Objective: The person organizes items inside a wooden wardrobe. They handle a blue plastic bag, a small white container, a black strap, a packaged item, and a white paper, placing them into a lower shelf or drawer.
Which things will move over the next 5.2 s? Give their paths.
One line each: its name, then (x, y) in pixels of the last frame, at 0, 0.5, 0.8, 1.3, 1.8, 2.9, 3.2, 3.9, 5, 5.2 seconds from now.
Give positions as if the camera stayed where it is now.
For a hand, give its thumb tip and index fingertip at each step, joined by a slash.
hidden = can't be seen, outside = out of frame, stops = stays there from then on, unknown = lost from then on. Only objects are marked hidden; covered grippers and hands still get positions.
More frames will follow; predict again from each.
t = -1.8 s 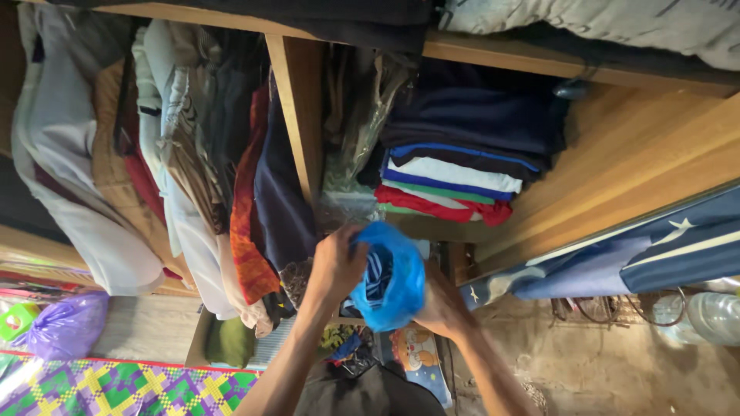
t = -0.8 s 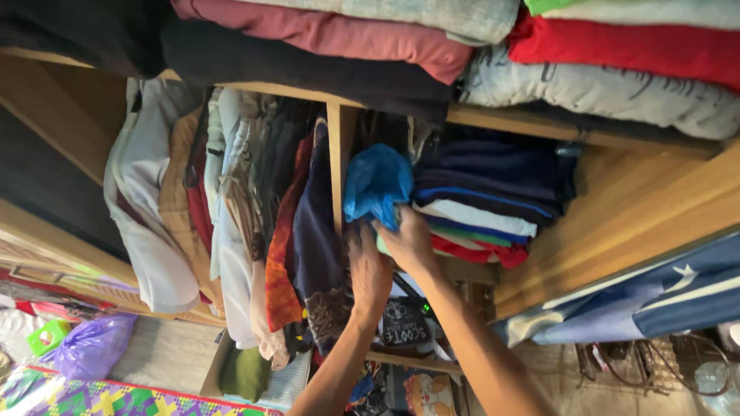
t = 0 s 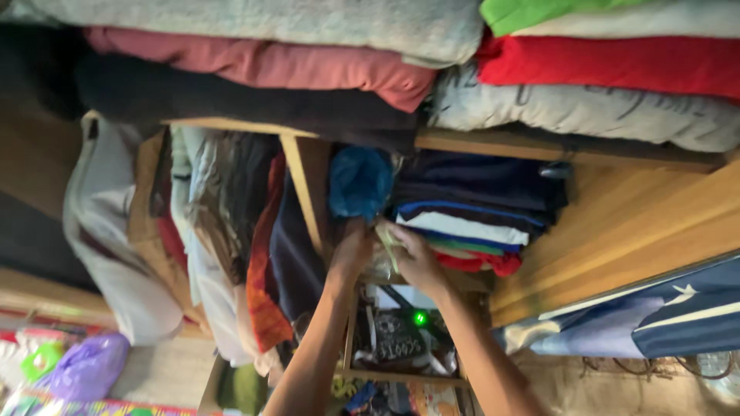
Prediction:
black smartwatch: (419, 318) (419, 318) (399, 314) (421, 314) (430, 321) (430, 324) (427, 321) (415, 329) (419, 326) (425, 335)
pale green wiping cloth: (388, 240) (407, 291) (417, 319) (436, 329) (450, 348) (448, 300) (442, 322) (442, 318) (440, 289) (420, 303)
left hand: (372, 226)/(371, 213) (361, 289)/(368, 264) (371, 305)/(379, 286) (414, 306)/(404, 317) (424, 330)/(425, 321) (419, 333)/(429, 323) (424, 334)/(428, 323) (409, 331)/(419, 333) (413, 332)/(422, 297) (418, 341)/(432, 309)
right hand: (394, 246)/(382, 221) (415, 326)/(421, 310) (407, 324)/(417, 309) (429, 320)/(427, 307) (436, 333)/(431, 316) (457, 308)/(452, 288) (446, 318)/(442, 297) (453, 311)/(446, 300) (444, 294)/(430, 278) (426, 304)/(410, 293)

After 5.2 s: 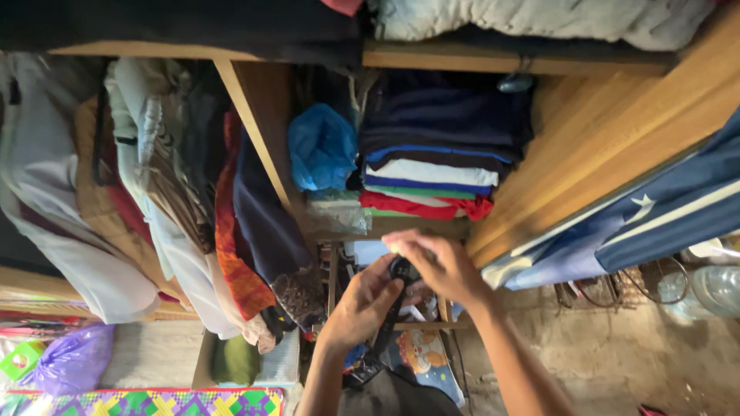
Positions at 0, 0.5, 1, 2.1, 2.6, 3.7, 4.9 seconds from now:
black smartwatch: (400, 270) (391, 262) (378, 246) (391, 274) (404, 251) (383, 261) (383, 255)
pale green wiping cloth: (397, 247) (426, 243) (380, 248) (412, 277) (424, 265) (399, 247) (404, 269)
left hand: (400, 284)/(410, 253) (385, 274)/(392, 246) (382, 266)/(383, 238) (402, 275)/(401, 271) (396, 264)/(405, 248) (390, 256)/(387, 219) (372, 233)/(377, 225)
right hand: (402, 247)/(387, 240) (422, 232)/(416, 225) (379, 257)/(375, 245) (407, 260)/(409, 254) (426, 248)/(434, 227) (399, 251)/(399, 241) (384, 278)/(380, 275)

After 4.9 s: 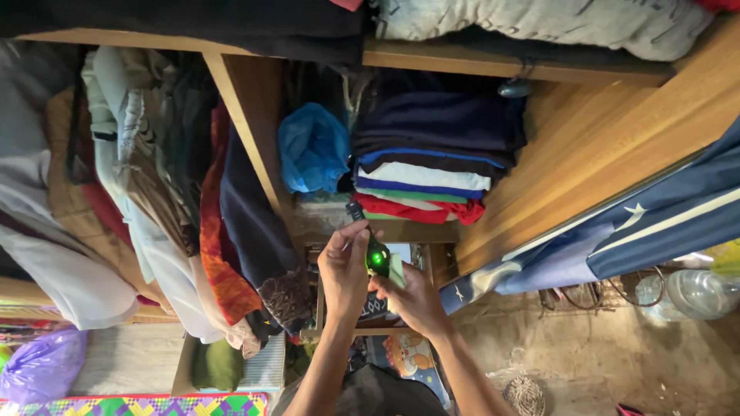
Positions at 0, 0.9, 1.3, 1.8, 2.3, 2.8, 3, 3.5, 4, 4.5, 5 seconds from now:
black smartwatch: (376, 258) (363, 280) (365, 283) (364, 273) (378, 263) (381, 268) (383, 259) (373, 244) (383, 271) (394, 272) (397, 233)
pale green wiping cloth: (397, 272) (385, 262) (386, 257) (400, 258) (407, 241) (440, 214) (417, 226) (386, 265) (410, 283) (439, 273) (428, 253)
left hand: (365, 236)/(370, 227) (381, 276)/(387, 271) (373, 280)/(384, 270) (370, 276)/(379, 266) (373, 272)/(377, 278) (373, 271)/(384, 259) (376, 262)/(386, 250) (373, 259)/(373, 229) (378, 277)/(387, 260) (367, 286)/(367, 274) (373, 232)/(365, 219)
right hand: (376, 281)/(372, 277) (394, 265)/(370, 251) (401, 262)/(384, 244) (400, 258)/(392, 241) (395, 239)/(392, 221) (434, 211)/(437, 206) (421, 230)/(413, 215) (389, 283)/(381, 252) (416, 265)/(397, 265) (432, 257)/(441, 250) (434, 237)/(438, 227)

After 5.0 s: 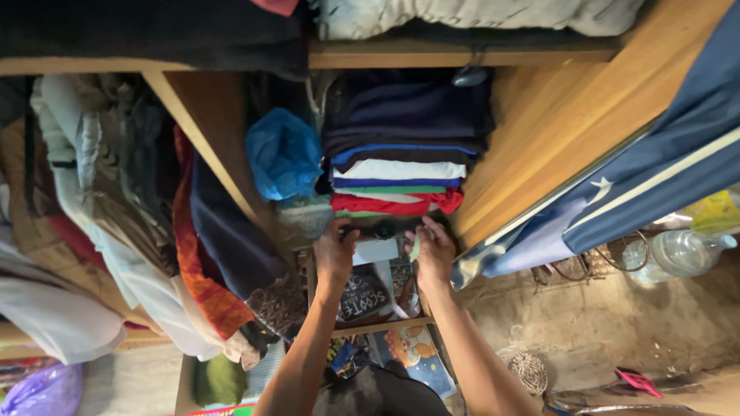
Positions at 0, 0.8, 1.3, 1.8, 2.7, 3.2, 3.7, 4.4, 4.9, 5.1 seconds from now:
pale green wiping cloth: (416, 245) (424, 230) (418, 227) (421, 231) (406, 273) (397, 298) (403, 269) (414, 225) (389, 211) (392, 224)
black skull-print face mask: (364, 296) (364, 296) (364, 296) (364, 296) (351, 287) (356, 283) (370, 277) (363, 271) (398, 264) (382, 268)
left hand: (358, 231)/(349, 220) (354, 233)/(345, 216) (359, 238)/(353, 218) (362, 236)/(353, 222) (332, 269)/(334, 263) (346, 276)/(340, 260) (339, 273)/(343, 260) (330, 219)/(343, 200) (384, 246)/(359, 205) (375, 241)/(374, 237)
right hand: (420, 229)/(422, 218) (416, 228)/(417, 217) (411, 228)/(412, 215) (416, 233)/(415, 215) (363, 296)/(377, 278) (378, 272)/(372, 262) (399, 254)/(396, 250) (400, 235)/(395, 225) (382, 239)/(378, 231) (396, 213)/(384, 207)

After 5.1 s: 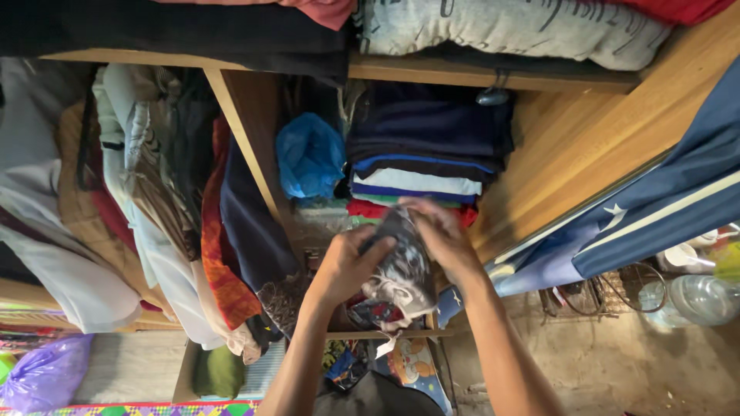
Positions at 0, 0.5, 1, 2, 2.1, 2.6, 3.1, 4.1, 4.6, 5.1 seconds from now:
pale green wiping cloth: (409, 228) (412, 257) (414, 283) (435, 270) (438, 281) (426, 286) (463, 255) (435, 276) (423, 282) (411, 289)
black skull-print face mask: (399, 263) (389, 264) (368, 274) (381, 292) (382, 289) (376, 294) (419, 275) (395, 287) (394, 257) (364, 286)
black and red face mask: (376, 314) (376, 314) (376, 314) (376, 314) (376, 314) (376, 314) (364, 305) (330, 274) (349, 279) hidden
left hand: (391, 242)/(390, 238) (367, 244)/(374, 235) (346, 251)/(352, 233) (331, 281)/(354, 278) (328, 279)/(350, 263) (338, 275)/(347, 286) (363, 285)/(346, 264) (323, 249)/(339, 244) (330, 253)/(337, 243) (330, 257)/(331, 245)
right hand: (413, 219)/(403, 212) (423, 225)/(424, 215) (405, 269)/(405, 250) (431, 270)/(424, 282) (427, 275)/(415, 268) (411, 280)/(412, 250) (444, 246)/(439, 241) (421, 285)/(418, 278) (433, 255)/(437, 253) (389, 282)/(385, 256)

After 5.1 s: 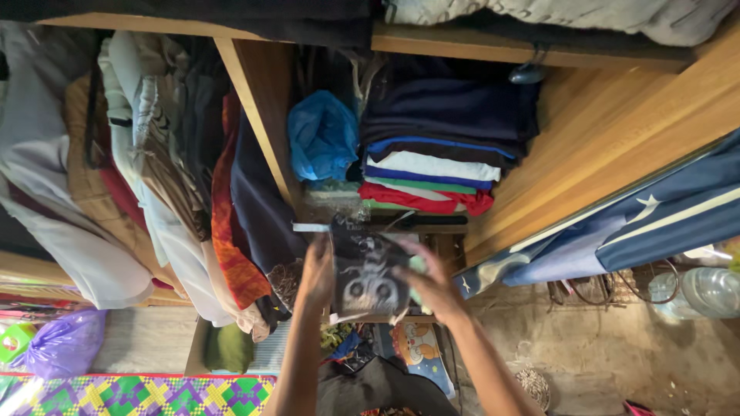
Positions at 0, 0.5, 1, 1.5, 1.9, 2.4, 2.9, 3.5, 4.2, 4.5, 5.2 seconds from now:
pale green wiping cloth: (417, 277) (424, 227) (381, 260) (338, 146) (384, 189) (435, 237) (448, 302) (438, 301) (425, 278) (421, 273) (422, 271)
black skull-print face mask: (370, 273) (385, 256) (358, 236) (330, 125) (328, 134) (330, 142) stops
brown leather wallet: hidden (359, 292) (359, 292) (359, 292) (359, 292) (359, 292) (374, 281) (377, 274) (397, 243) (402, 248) (400, 256)
left hand: (335, 243)/(336, 231) (375, 256)/(374, 249) (340, 226)/(348, 233) (324, 186)/(311, 158) (316, 197)/(301, 161) (344, 248)/(340, 235) (378, 285)/(376, 263) (378, 252)/(367, 255) (368, 238)/(365, 230) (387, 260)/(370, 221) (376, 254)/(373, 217)
right hand: (395, 270)/(392, 243) (402, 231)/(401, 213) (365, 263)/(364, 245) (350, 152)/(329, 125) (331, 178)/(309, 134) (419, 227)/(416, 212) (448, 277)/(447, 264) (435, 275)/(432, 263) (413, 259)/(420, 261) (408, 263)/(416, 265) (405, 259)/(415, 271)

